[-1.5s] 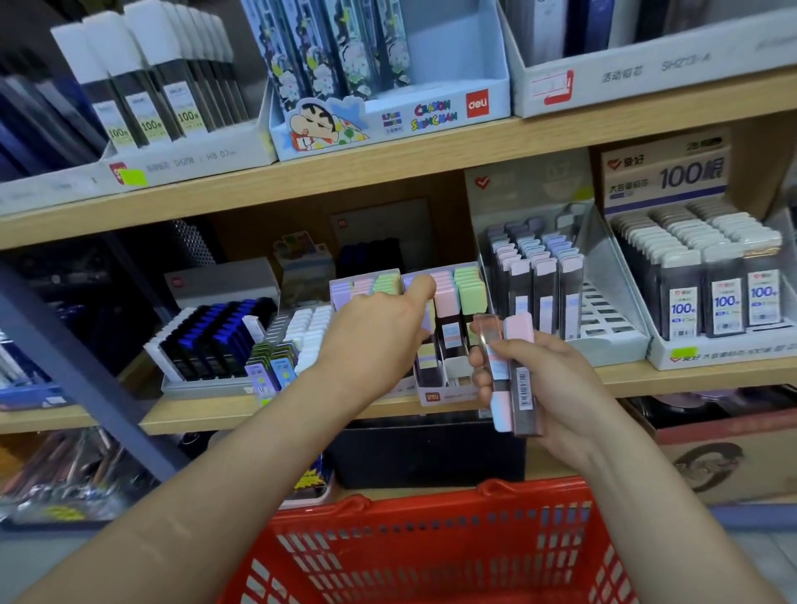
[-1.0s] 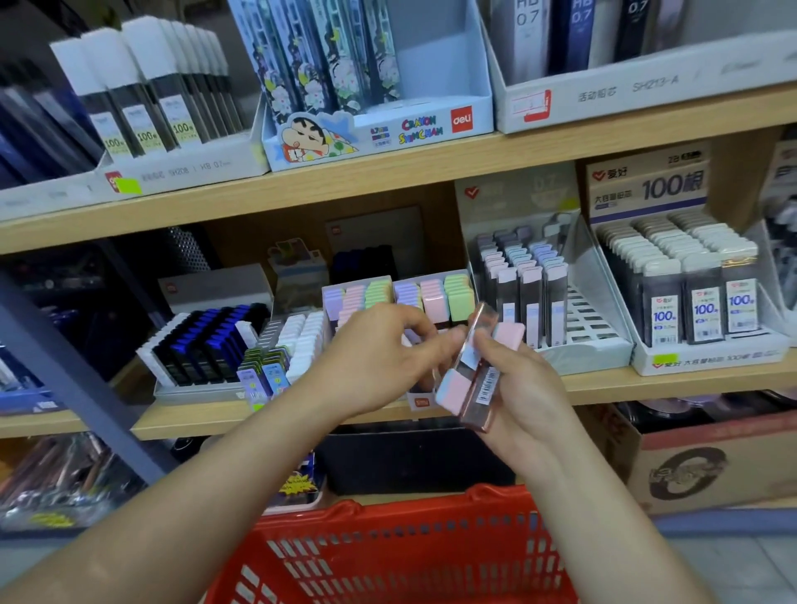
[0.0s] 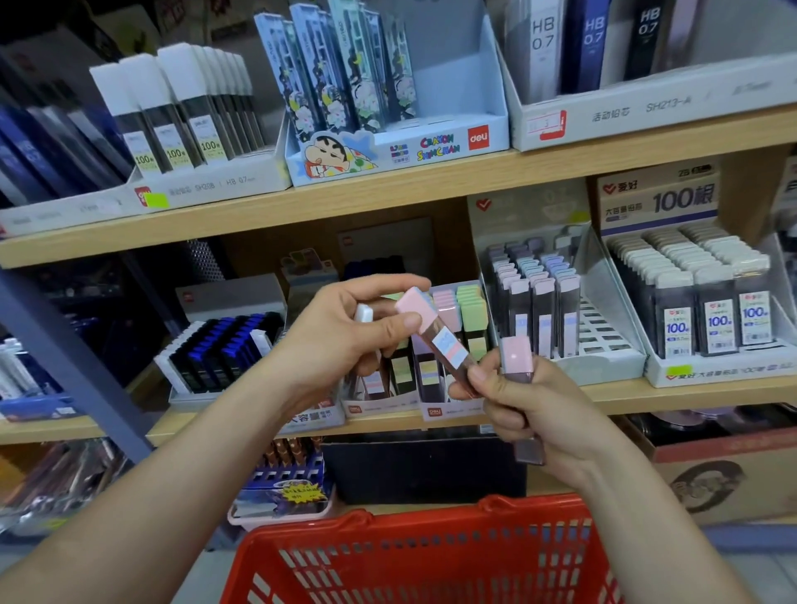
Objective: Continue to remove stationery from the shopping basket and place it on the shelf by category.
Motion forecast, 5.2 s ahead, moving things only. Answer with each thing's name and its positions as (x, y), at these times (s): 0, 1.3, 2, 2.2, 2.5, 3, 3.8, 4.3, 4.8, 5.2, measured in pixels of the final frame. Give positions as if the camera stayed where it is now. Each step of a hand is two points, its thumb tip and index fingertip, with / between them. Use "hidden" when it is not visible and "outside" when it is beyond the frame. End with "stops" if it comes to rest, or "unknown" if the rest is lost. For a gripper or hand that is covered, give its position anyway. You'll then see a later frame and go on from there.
pink-capped pencil lead case: (438, 338) (453, 343) (456, 352) (456, 352) hidden hidden hidden hidden hidden hidden
pink-capped pencil lead case: (522, 399) (523, 374) (475, 326) (442, 317) (447, 338) stops
white-capped pencil lead case: (365, 326) hidden (406, 291) hidden hidden hidden (355, 322) (383, 333) (303, 325) (247, 344)
left hand: (416, 321)/(429, 289) (440, 310)/(447, 315) (453, 295)/(460, 282) (434, 294)/(435, 282) (451, 314)/(450, 295) (457, 328)/(451, 290) (364, 280)/(375, 260) (383, 307)/(396, 297) (299, 298)/(309, 290) (243, 320)/(251, 308)
right hand: (469, 375)/(479, 383) (510, 351)/(498, 328) (505, 330)/(486, 342) (499, 379)/(500, 381) (492, 397)/(486, 392) (491, 372)/(484, 369) (448, 334)/(439, 308) (393, 356)/(387, 341) (458, 330)/(440, 332) (297, 382)/(294, 350)

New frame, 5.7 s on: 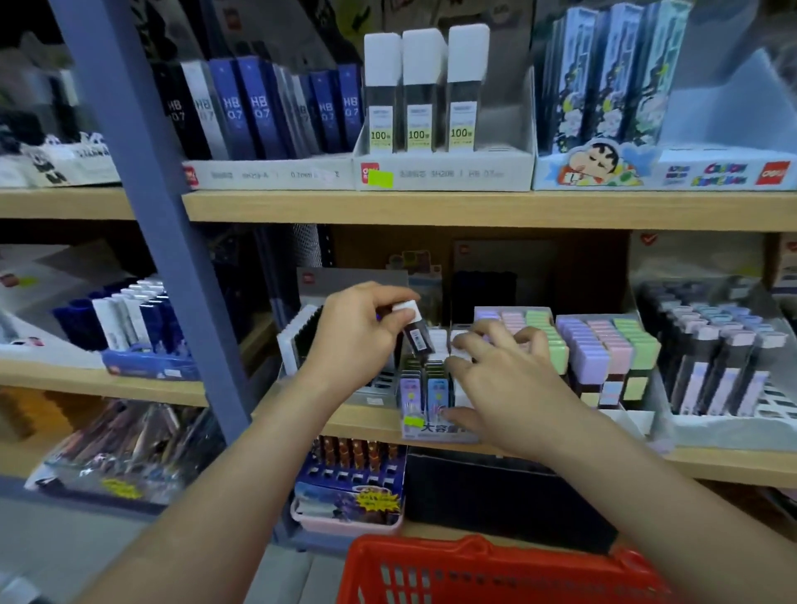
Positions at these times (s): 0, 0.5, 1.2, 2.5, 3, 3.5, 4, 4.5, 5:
white-capped pencil lead case: (413, 330) (427, 339) (438, 354) (424, 338) (432, 348) (441, 358) stops
left hand: (407, 306)/(414, 292) (429, 314)/(438, 299) (441, 349)/(447, 347) (415, 402)/(411, 354) (405, 344)/(413, 337) (441, 349)/(449, 354) outside outside outside
right hand: (434, 403)/(442, 355) (437, 394)/(436, 358) (450, 363)/(439, 344) (428, 318)/(427, 313) (425, 343)/(409, 344) (466, 360)/(451, 368) outside outside outside

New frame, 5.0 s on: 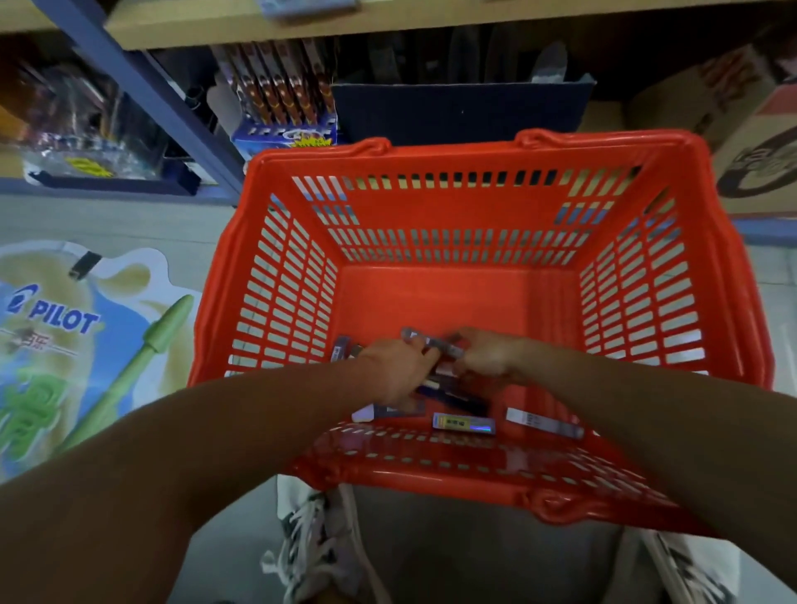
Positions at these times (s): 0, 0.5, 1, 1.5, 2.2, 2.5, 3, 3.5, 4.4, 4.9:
silver HB 0.7 lead case: (431, 344) (411, 333) (403, 325) (423, 307) (364, 156) (342, 33) outside outside outside hidden
pink-capped pencil lead case: hidden hidden hidden hidden (386, 122) outside outside outside outside hidden
purple-capped pencil lead case: hidden hidden hidden (427, 319) (417, 129) outside outside outside outside hidden
dark blue HB 0.7 lead case: (451, 396) hidden hidden hidden (436, 231) (445, 125) outside outside outside hidden
purple-capped pencil lead case: hidden hidden hidden hidden hidden hidden (490, 54) (498, 32) outside hidden
purple-capped pencil lead case: hidden hidden hidden hidden (317, 109) (237, 7) outside outside outside hidden
left hand: (418, 402)/(430, 349) (381, 405)/(412, 333) (391, 378)/(396, 327) (395, 336)/(391, 319) (368, 127)/(358, 135) (304, 13)/(296, 40) outside/(377, 8) outside outside unknown
right hand: (450, 368)/(441, 347) (429, 383)/(418, 321) (430, 348)/(419, 318) (454, 322)/(452, 307) (380, 191)/(364, 219) (400, 43)/(387, 74) outside outside outside unknown

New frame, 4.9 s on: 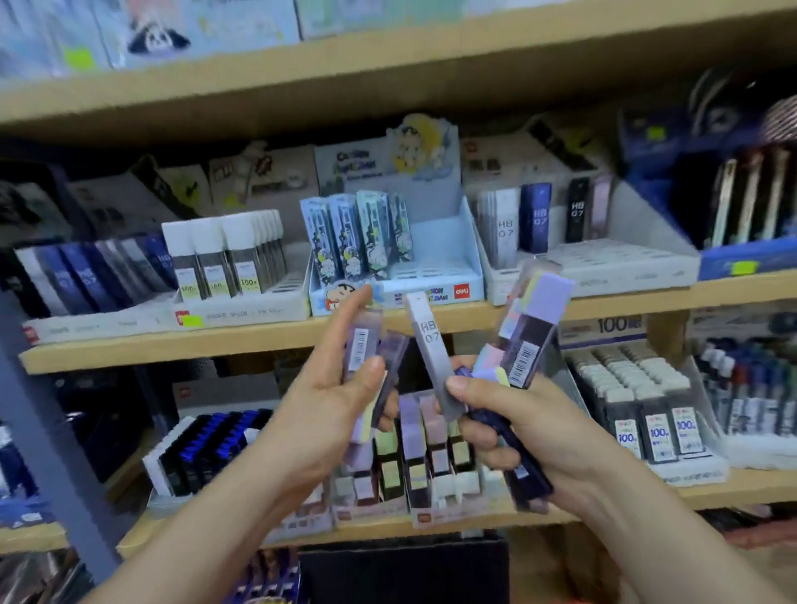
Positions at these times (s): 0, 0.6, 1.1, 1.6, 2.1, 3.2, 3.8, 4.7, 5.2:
silver HB 0.7 lead case: (435, 354) (529, 266) (477, 220) (498, 242) (503, 223) stops
pink-capped pencil lead case: (513, 319) (658, 200) (700, 193) (672, 198) (607, 216) (643, 274) (465, 426) (448, 449) (447, 451)
purple-capped pencil lead case: (533, 331) outside outside outside outside hidden (595, 416) (568, 428) (544, 439)
dark blue HB 0.7 lead case: (508, 446) (637, 334) (667, 319) (656, 329) (635, 346) (694, 353) (622, 500) (575, 511) (566, 519)
purple-capped pencil lead case: (513, 430) (647, 323) (685, 321) (665, 326) (632, 329) (680, 324) (620, 416) (568, 495) (560, 501)
purple-capped pencil lead case: (361, 369) (477, 213) (450, 141) (501, 172) (526, 156) (505, 228) (425, 384) (424, 406) (427, 408)
purple-capped pencil lead case: (384, 380) (501, 187) hidden hidden hidden (520, 223) hidden hidden hidden
left hand: (382, 354)/(376, 281) (539, 191)/(517, 199) (497, 161)/(488, 156) (536, 204)/(532, 183) (592, 184)/(577, 171) (603, 243)/(582, 218) (452, 394)/(444, 392) (445, 431)/(438, 417) (437, 426)/(428, 399)
right hand: (445, 391)/(449, 381) (562, 277)/(561, 274) (622, 246)/(578, 274) (621, 234)/(560, 292) (600, 243)/(521, 285) (615, 268)/(569, 293) (541, 450)/(546, 475) (512, 423)/(480, 433) (503, 436)/(472, 465)

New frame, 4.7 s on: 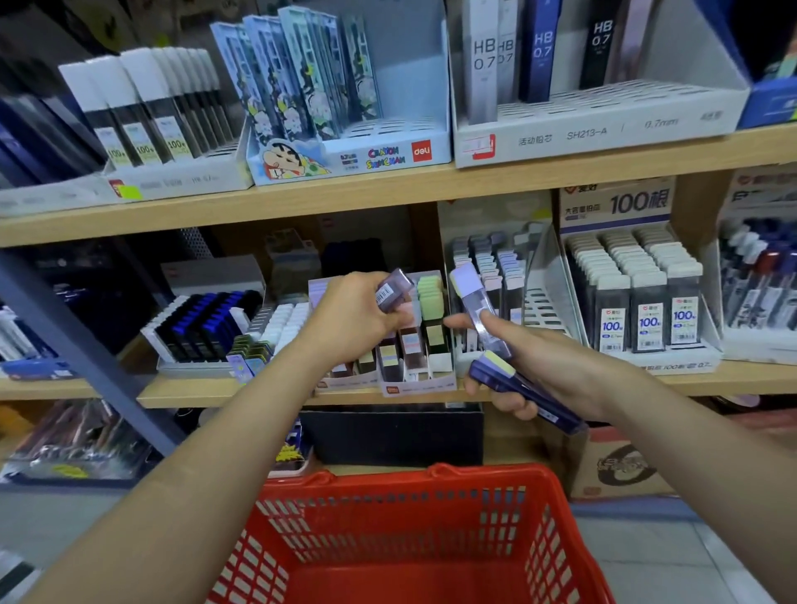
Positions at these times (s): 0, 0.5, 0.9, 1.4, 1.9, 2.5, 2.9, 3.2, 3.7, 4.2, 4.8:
purple-capped pencil lead case: (479, 308) (458, 324) (456, 316) (436, 316) (416, 311) (380, 340) (386, 348) (386, 347) (401, 336) stops
dark blue HB 0.7 lead case: (527, 395) (517, 401) (515, 393) (505, 397) (495, 400) (466, 376) (449, 358) (450, 360) (440, 347) (470, 345) (488, 366)
purple-capped pencil lead case: (523, 380) (515, 385) (518, 385) (508, 386) (503, 385) (497, 383) (497, 387) (497, 386) (497, 369) (515, 375) (547, 366)
purple-capped pencil lead case: (391, 291) (398, 294) (370, 272) (363, 273) (339, 255) (358, 284) (382, 310) (378, 302) (368, 278) (392, 283) (432, 285)
purple-capped pencil lead case: hidden hidden hidden hidden (355, 260) hidden hidden hidden hidden (408, 285) (443, 299)
left hand: (412, 316)/(406, 303) (407, 312)/(401, 285) (399, 284)/(389, 289) (410, 299)/(414, 274) (397, 276)/(381, 281) (387, 315)/(362, 309) (389, 323)/(381, 300) (389, 321)/(381, 304) (410, 305)/(404, 301) (449, 300)/(436, 304) (478, 303)/(468, 304)
right hand: (476, 310)/(443, 319) (466, 323)/(432, 349) (465, 321)/(440, 346) (447, 325)/(419, 338) (444, 310)/(402, 352) (457, 367)/(431, 357) (445, 344)/(436, 346) (443, 338)/(440, 356) (433, 330)/(436, 335) (456, 319)/(431, 339) (471, 347)/(477, 351)

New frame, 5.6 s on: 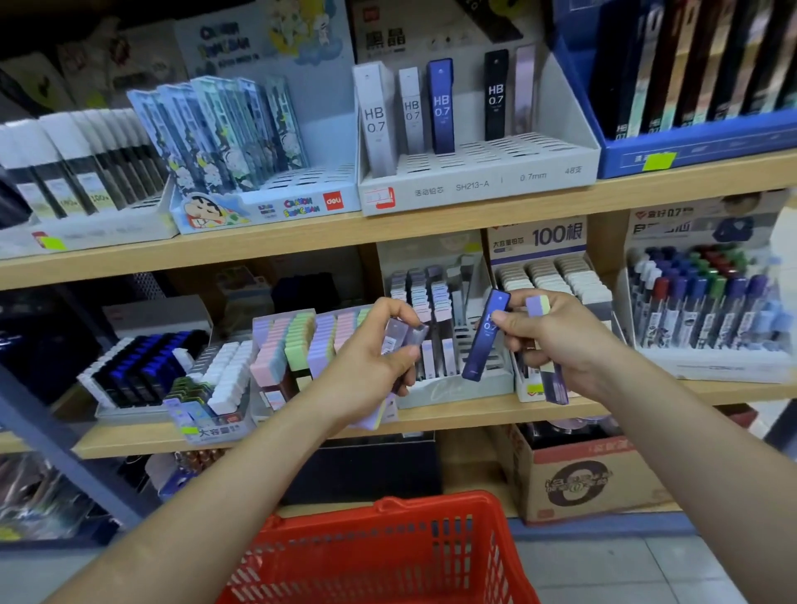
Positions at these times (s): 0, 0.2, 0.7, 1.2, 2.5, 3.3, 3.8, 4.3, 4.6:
dark blue HB 0.7 lead case: (486, 335) (484, 337) (482, 331) (469, 346) (447, 97) stops
purple-capped pencil lead case: (547, 349) (545, 346) (527, 322) (529, 322) (589, 183) (506, 206) (465, 225) (424, 267) (425, 251)
purple-capped pencil lead case: (389, 355) (423, 331) (417, 330) (426, 306) (444, 25) (414, 124) (355, 201) (283, 233) (320, 263)
purple-capped pencil lead case: (410, 349) (413, 344) (424, 330) (436, 315) hidden hidden (389, 170) (356, 209) (368, 206)
left hand: (413, 347)/(420, 328) (460, 334)/(446, 319) (441, 329)/(430, 323) (471, 333)/(467, 289) (455, 80)/(448, 47) outside/(478, 20) (374, 104)/(374, 82) (254, 187)/(238, 172) (325, 288)/(332, 239)
right hand: (492, 320)/(495, 310) (487, 320)/(492, 301) (490, 314)/(488, 299) (459, 316)/(470, 316) (568, 130)/(510, 98) (415, 162)/(417, 166) (368, 214)/(363, 227) (339, 230)/(327, 261) (341, 245)/(347, 255)

